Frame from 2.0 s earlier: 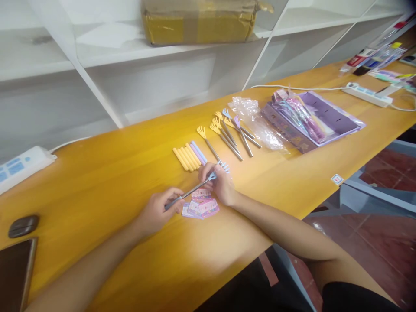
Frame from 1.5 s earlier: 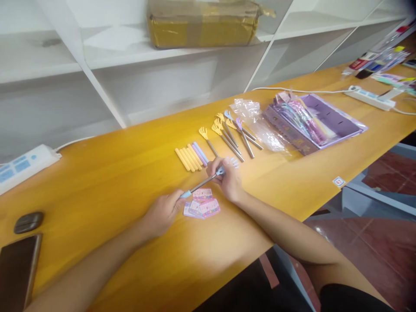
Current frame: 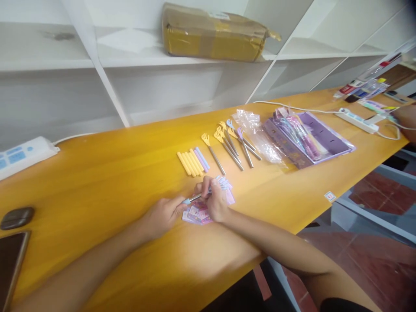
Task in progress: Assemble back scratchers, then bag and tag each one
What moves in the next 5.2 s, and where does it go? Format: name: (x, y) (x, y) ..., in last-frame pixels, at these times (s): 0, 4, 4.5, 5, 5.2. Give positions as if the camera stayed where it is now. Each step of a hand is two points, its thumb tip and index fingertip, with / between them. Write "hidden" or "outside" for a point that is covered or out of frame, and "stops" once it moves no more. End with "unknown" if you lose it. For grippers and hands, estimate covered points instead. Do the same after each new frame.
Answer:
blue-claw telescopic back scratcher: (197, 198) (170, 182) (170, 183) (193, 150) (186, 159)
light blue handle sleeve: (185, 203) (157, 199) (159, 200) (171, 159) (167, 166)
right hand: (214, 178)/(205, 195) (179, 156)/(173, 175) (180, 154)/(173, 174) (232, 116)/(206, 140) (229, 123)/(200, 151)

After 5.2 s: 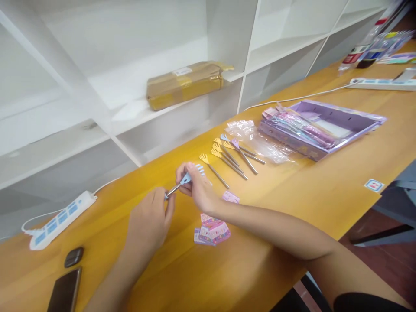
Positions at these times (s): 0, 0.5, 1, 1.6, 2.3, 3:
blue-claw telescopic back scratcher: (174, 189) (171, 148) (170, 144) (178, 143) (161, 185) (164, 201)
light blue handle sleeve: (165, 197) (70, 191) (56, 202) (83, 195) (149, 196) hidden
left hand: (169, 197)/(165, 205) (72, 185)/(71, 200) (60, 199)/(64, 201) (84, 194)/(86, 200) (145, 197)/(148, 206) (154, 204)/(152, 219)
right hand: (189, 159)/(181, 181) (266, 87)/(258, 108) (290, 63)/(258, 89) (297, 64)/(266, 77) (185, 152)/(156, 170) (164, 186)/(151, 209)

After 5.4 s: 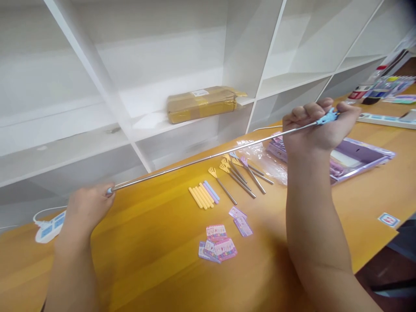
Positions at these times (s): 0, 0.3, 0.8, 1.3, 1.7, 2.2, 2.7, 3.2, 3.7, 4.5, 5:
blue-claw telescopic back scratcher: (218, 155) (216, 155) (180, 198) (176, 201) (176, 202) (194, 171) (206, 153) (203, 154) (204, 152) (179, 192) (176, 196)
light blue handle sleeve: (109, 192) (112, 192) (170, 206) (166, 207) (146, 202) (121, 195) (97, 188) (100, 188) (114, 186) (153, 198) (174, 204)
left hand: (108, 193)/(109, 200) (111, 193)/(111, 201) (168, 207)/(163, 214) (163, 207)/(164, 218) (163, 206)/(163, 217) (139, 190)/(139, 199) (99, 186)/(95, 195) (99, 188)/(95, 196) (114, 188)/(114, 194) (175, 201)/(175, 208) (185, 208)/(174, 210)
right hand: (342, 102)/(327, 109) (334, 101)/(312, 104) (203, 166)/(166, 161) (196, 178)/(166, 201) (196, 177)/(170, 205) (269, 123)/(222, 142) (347, 98)/(292, 98) (331, 99)/(284, 100) (318, 101)/(284, 92) (188, 168)/(166, 163) (210, 186)/(206, 186)

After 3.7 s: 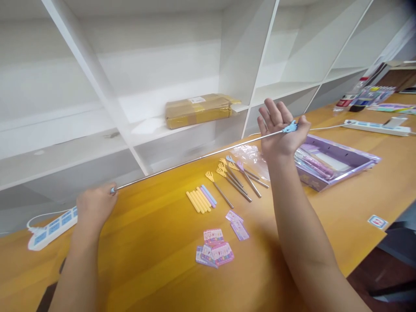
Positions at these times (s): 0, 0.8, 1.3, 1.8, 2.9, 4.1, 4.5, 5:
blue-claw telescopic back scratcher: (202, 158) (177, 196) (174, 200) (176, 201) (189, 219) (204, 215) stops
light blue handle sleeve: (112, 191) (151, 202) (172, 209) (173, 210) (186, 233) hidden hidden hidden
long clear plastic bag: hidden hidden hidden (265, 171) (170, 191) (160, 200) stops
left hand: (113, 192)/(112, 199) (173, 206)/(173, 213) (182, 213)/(172, 215) (180, 213)/(176, 215) (194, 234)/(196, 226) (175, 207)/(176, 210) (181, 209)/(180, 209) (184, 213)/(182, 211)
right hand: (304, 111)/(275, 103) (186, 173)/(164, 168) (208, 190)/(203, 191) (271, 177)/(280, 173) (192, 215)/(196, 216) (205, 216)/(207, 221) (204, 216)/(206, 222) (205, 215)/(205, 217)

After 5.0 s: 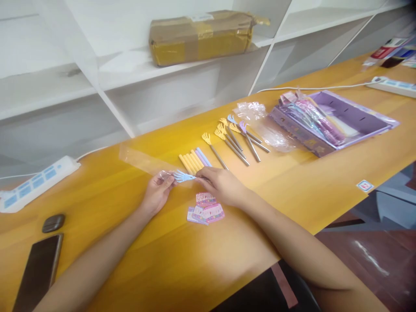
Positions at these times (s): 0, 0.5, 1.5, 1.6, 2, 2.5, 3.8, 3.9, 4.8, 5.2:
blue-claw telescopic back scratcher: (198, 179) (195, 178) (176, 171) (175, 175) (175, 176) (169, 175) (161, 168) (163, 168) (166, 173) (170, 176)
light blue handle sleeve: hidden hidden (190, 174) (189, 176) (191, 177) (187, 178) (171, 178) (173, 180) (179, 187) (182, 190)
long clear plastic bag: (148, 163) (148, 163) (142, 167) (142, 171) (145, 173) (144, 170) (161, 168) (162, 167) (163, 169) (165, 172)
left hand: (173, 177)/(171, 175) (172, 176)/(169, 174) (165, 169)/(164, 172) (170, 173)/(169, 174) (166, 171)/(172, 175) (169, 172)/(170, 174) (179, 182)/(180, 181) (183, 185)/(183, 182) (189, 200)/(191, 190) (191, 202)/(195, 197)
right hand: (197, 180)/(196, 181) (194, 186)/(190, 171) (201, 175)/(206, 182) (199, 177)/(204, 183) (196, 178)/(201, 183) (197, 184)/(193, 177) (193, 198)/(192, 198) (192, 199)/(189, 199) (189, 196)/(195, 190) (188, 195)/(204, 198)

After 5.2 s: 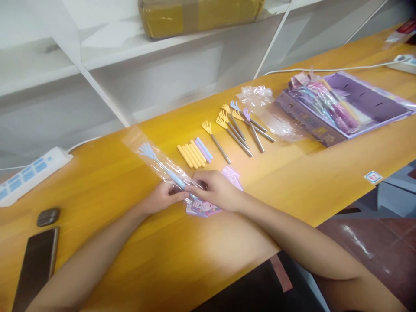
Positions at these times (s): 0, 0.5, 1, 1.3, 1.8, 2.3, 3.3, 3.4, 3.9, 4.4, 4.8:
blue-claw telescopic back scratcher: (166, 169) (168, 172) (167, 170) (167, 170) (171, 163) (172, 167) (173, 217) (173, 219) (176, 232) (182, 242) (182, 234)
light blue handle sleeve: (180, 183) (184, 185) (182, 181) (181, 182) (181, 178) (184, 182) (174, 240) (174, 241) (176, 257) (179, 269) (180, 258)
long clear plastic bag: (161, 165) (161, 166) (162, 166) (164, 166) (168, 161) (168, 162) (173, 221) (174, 222) (178, 238) (183, 246) (184, 244)
pink printed tag: (205, 191) (205, 191) (205, 191) (205, 191) (205, 191) (205, 191) (205, 191) (205, 191) (202, 187) (190, 169) (192, 167)
left hand: (189, 195)/(193, 190) (190, 195)/(194, 197) (189, 194)/(194, 194) (190, 194)/(194, 198) (191, 197)/(191, 196) (190, 193)/(189, 201) (173, 168)/(171, 166) (174, 169)/(171, 160) (174, 169)/(175, 172) (182, 181)/(172, 180) (180, 179)/(186, 171)
right hand: (186, 188)/(203, 191) (191, 179)/(199, 190) (185, 199)/(195, 193) (187, 196)/(195, 202) (189, 189)/(200, 197) (188, 186)/(199, 194) (194, 188)/(203, 187) (199, 190)/(206, 180) (198, 185)/(203, 184) (197, 171)/(199, 169) (199, 169)/(200, 165)

